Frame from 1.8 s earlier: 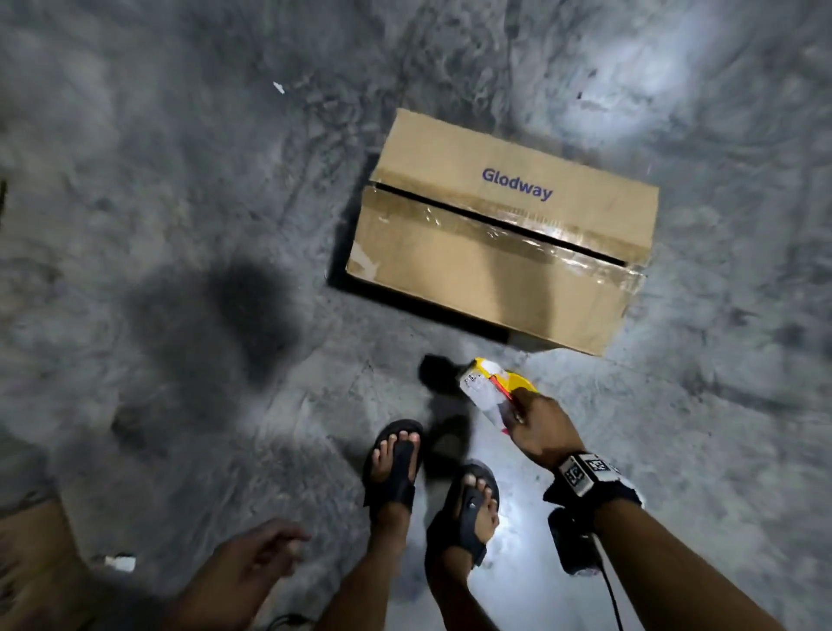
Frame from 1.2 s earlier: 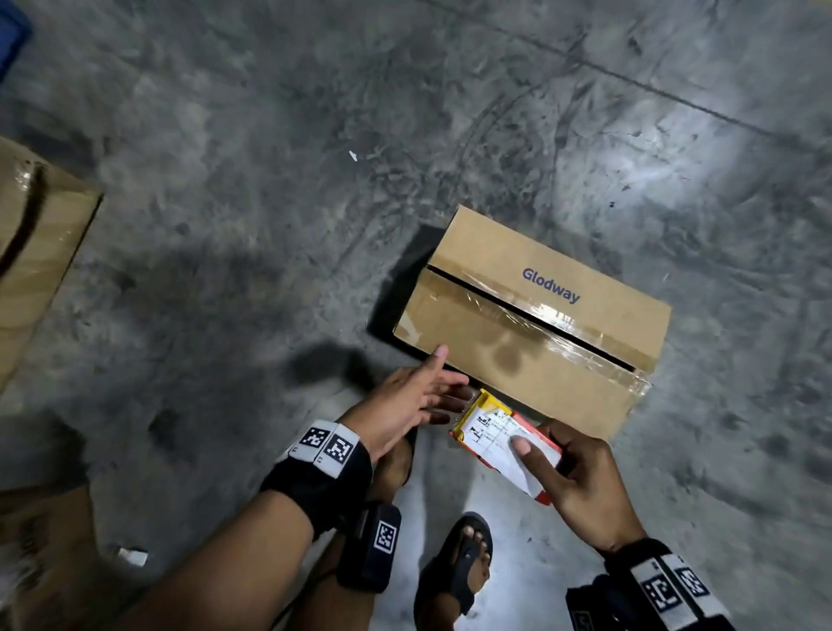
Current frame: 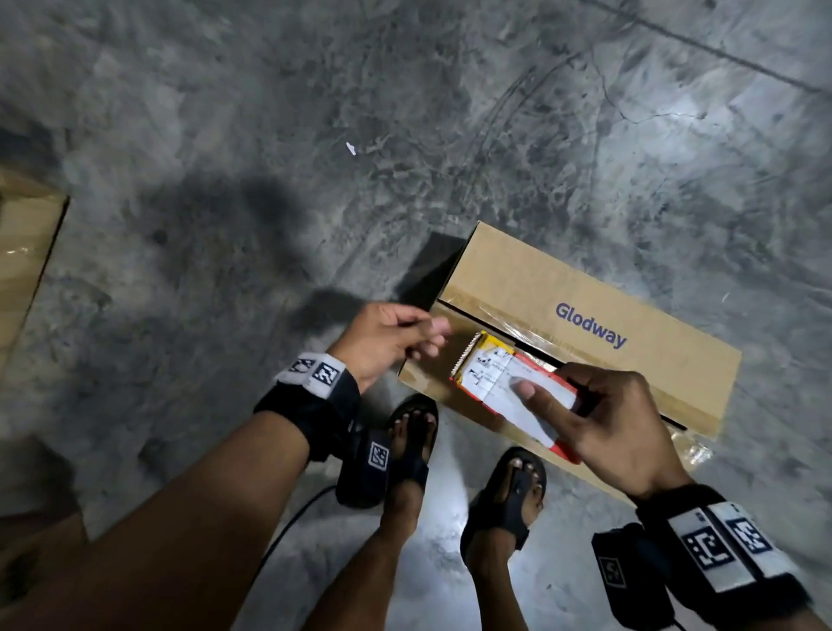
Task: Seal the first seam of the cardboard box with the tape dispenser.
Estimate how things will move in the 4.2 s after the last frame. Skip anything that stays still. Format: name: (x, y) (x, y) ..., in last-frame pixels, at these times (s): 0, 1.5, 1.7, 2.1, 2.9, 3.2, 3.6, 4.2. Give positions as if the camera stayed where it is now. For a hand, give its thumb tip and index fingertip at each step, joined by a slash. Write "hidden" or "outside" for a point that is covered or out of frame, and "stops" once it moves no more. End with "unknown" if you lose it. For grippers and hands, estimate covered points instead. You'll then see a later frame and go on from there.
red and yellow tape dispenser: (517, 394) (534, 352) (534, 351) (534, 349) (531, 353) (569, 373) (605, 391) (606, 391)
left hand: (443, 326)/(446, 327) (407, 285)/(409, 285) (424, 291)/(425, 292) (431, 283)/(423, 295) (500, 371)/(493, 310) (502, 378)/(492, 309) (505, 381)/(493, 310) (551, 395)/(549, 348)
right hand: (522, 383)/(578, 425) (531, 347)/(572, 372) (532, 347)/(571, 373) (535, 344)/(568, 371) (533, 337)/(556, 355) (570, 360)/(589, 380) (609, 378)/(631, 394) (612, 377)/(630, 385)

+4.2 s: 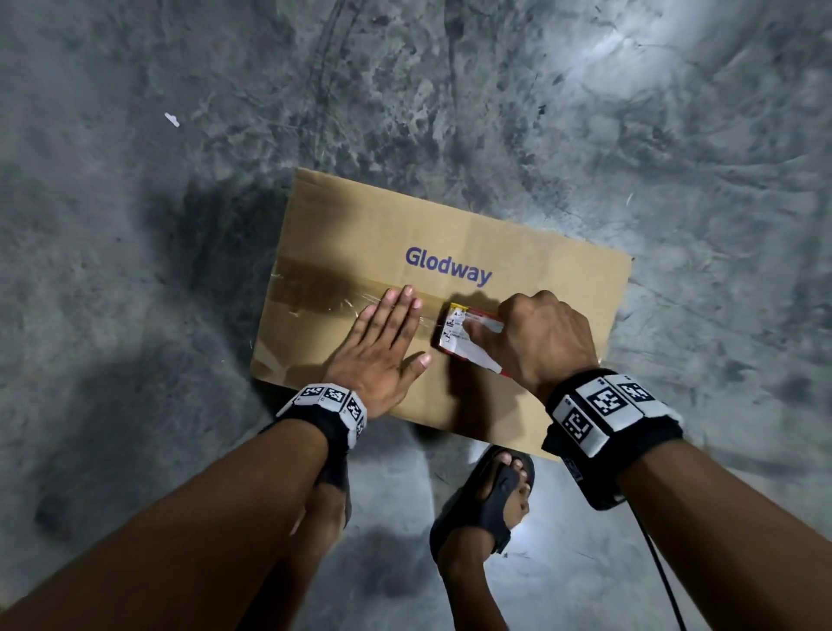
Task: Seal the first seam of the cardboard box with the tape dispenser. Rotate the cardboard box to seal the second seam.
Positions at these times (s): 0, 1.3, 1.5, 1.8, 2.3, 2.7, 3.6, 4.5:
red and yellow tape dispenser: (474, 337) (575, 366) (663, 390) (659, 382) (627, 387) (667, 432) (585, 446) (592, 414)
left hand: (425, 355)/(413, 300) (507, 379)/(506, 326) (504, 379)/(505, 325) (505, 381)/(502, 326) (509, 380)/(507, 326) (526, 374)/(512, 324) (576, 370)/(580, 380) (625, 234)/(619, 242)
right hand: (472, 318)/(506, 323) (581, 354)/(595, 348) (661, 379)/(703, 399) (669, 368)/(692, 377) (637, 374)/(653, 388) (681, 413)/(697, 474) (613, 453)/(581, 475) (612, 409)/(578, 435)

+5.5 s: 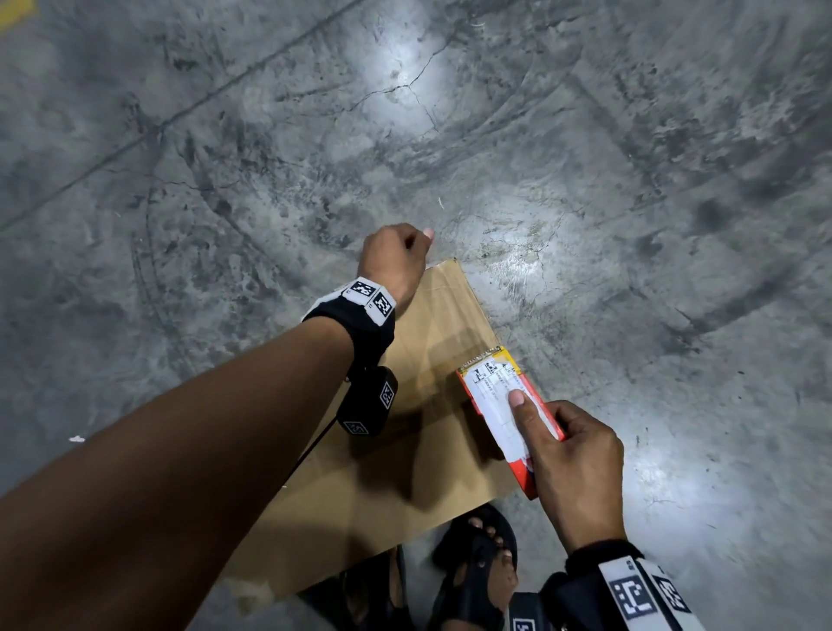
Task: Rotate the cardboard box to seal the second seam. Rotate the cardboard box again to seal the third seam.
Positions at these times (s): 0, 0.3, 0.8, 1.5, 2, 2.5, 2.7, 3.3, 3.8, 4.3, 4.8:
red and yellow tape dispenser: (508, 411) (509, 412) (514, 423) (541, 474) (544, 474) (605, 592) (592, 572) (564, 541) (626, 559) (518, 577) outside
left hand: (433, 232)/(422, 255) (447, 254)/(430, 259) (470, 310)/(457, 269) (483, 328)/(459, 277) (501, 396)/(477, 334) (519, 414)/(478, 333) (527, 439)/(480, 335) (529, 438)/(482, 333) (556, 498)/(521, 400) (465, 458)/(462, 482) (174, 569)/(200, 554)
right hand: (519, 394)/(524, 436) (522, 393)/(528, 442) (527, 401)/(536, 450) (550, 445)/(577, 507) (550, 446)/(572, 506) (612, 567)/outside (597, 547)/(624, 610) (574, 513)/(596, 532) (637, 532)/(647, 581) (532, 559)/(553, 612) outside

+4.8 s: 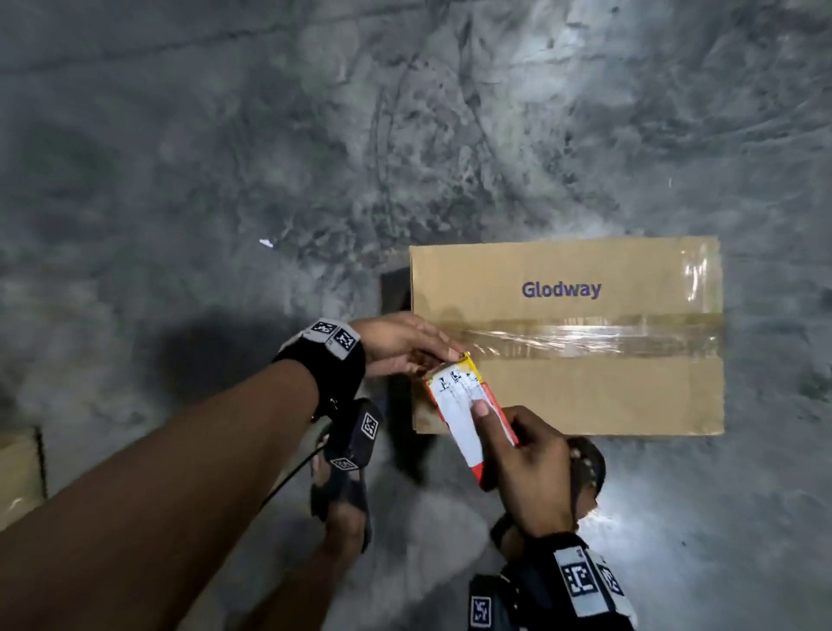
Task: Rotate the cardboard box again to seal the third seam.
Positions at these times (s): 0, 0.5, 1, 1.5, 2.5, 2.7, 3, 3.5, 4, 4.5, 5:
red and yellow tape dispenser: (468, 412) (429, 362) (439, 355) (441, 347) (437, 366) (435, 365) (434, 361) (433, 364) (435, 364) (436, 410) (434, 418)
left hand: (454, 360)/(463, 360) (406, 326)/(425, 317) (418, 302)/(423, 308) (422, 304)/(426, 309) (432, 209)/(424, 216) (431, 212)/(426, 216) (433, 219)/(427, 223) (433, 236)/(424, 233) (452, 257)/(444, 237) (447, 282)/(447, 245) (446, 289)/(447, 249)
right hand: (483, 404)/(486, 446) (444, 352)/(441, 388) (455, 346)/(454, 382) (455, 337)/(454, 378) (447, 354)/(446, 397) (444, 353)/(444, 396) (442, 346)/(445, 394) (444, 350)/(443, 391) (451, 352)/(445, 387) (446, 395)/(447, 438) (446, 400)/(445, 442)

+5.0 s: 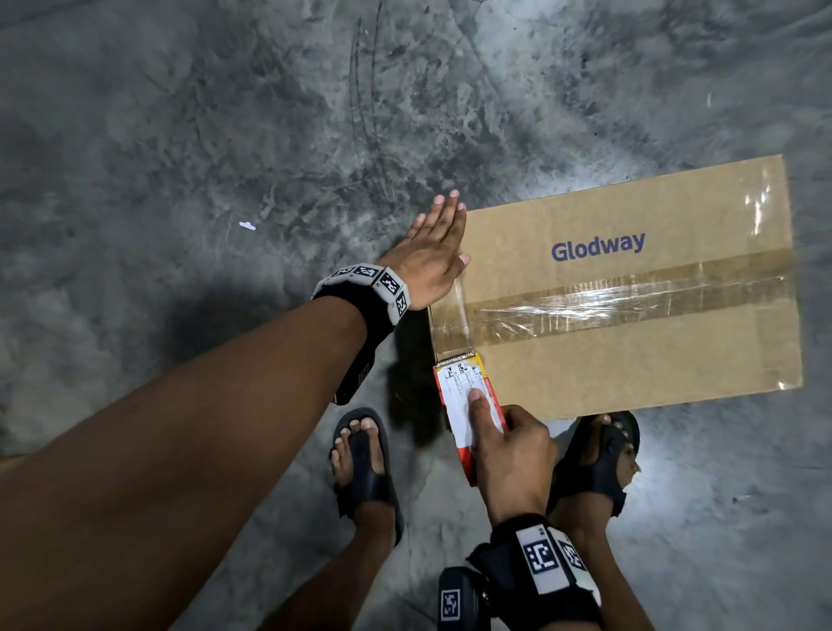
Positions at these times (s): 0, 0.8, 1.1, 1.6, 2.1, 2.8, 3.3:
red and yellow tape dispenser: (468, 409) (463, 405) (470, 437) (476, 472) (476, 478) (465, 496) (509, 489)
left hand: (464, 256)/(459, 208) (467, 319)/(453, 264) (467, 318)/(455, 261) (478, 378)/(451, 264) (489, 406)/(462, 325) (491, 403)/(464, 322) (478, 433)/(477, 349)
right hand: (480, 387)/(483, 434) (473, 380)/(480, 428) (481, 419)/(485, 452) (490, 453)/(496, 484) (488, 468)/(488, 493) (487, 474)/(494, 493) (520, 473)/(513, 501)

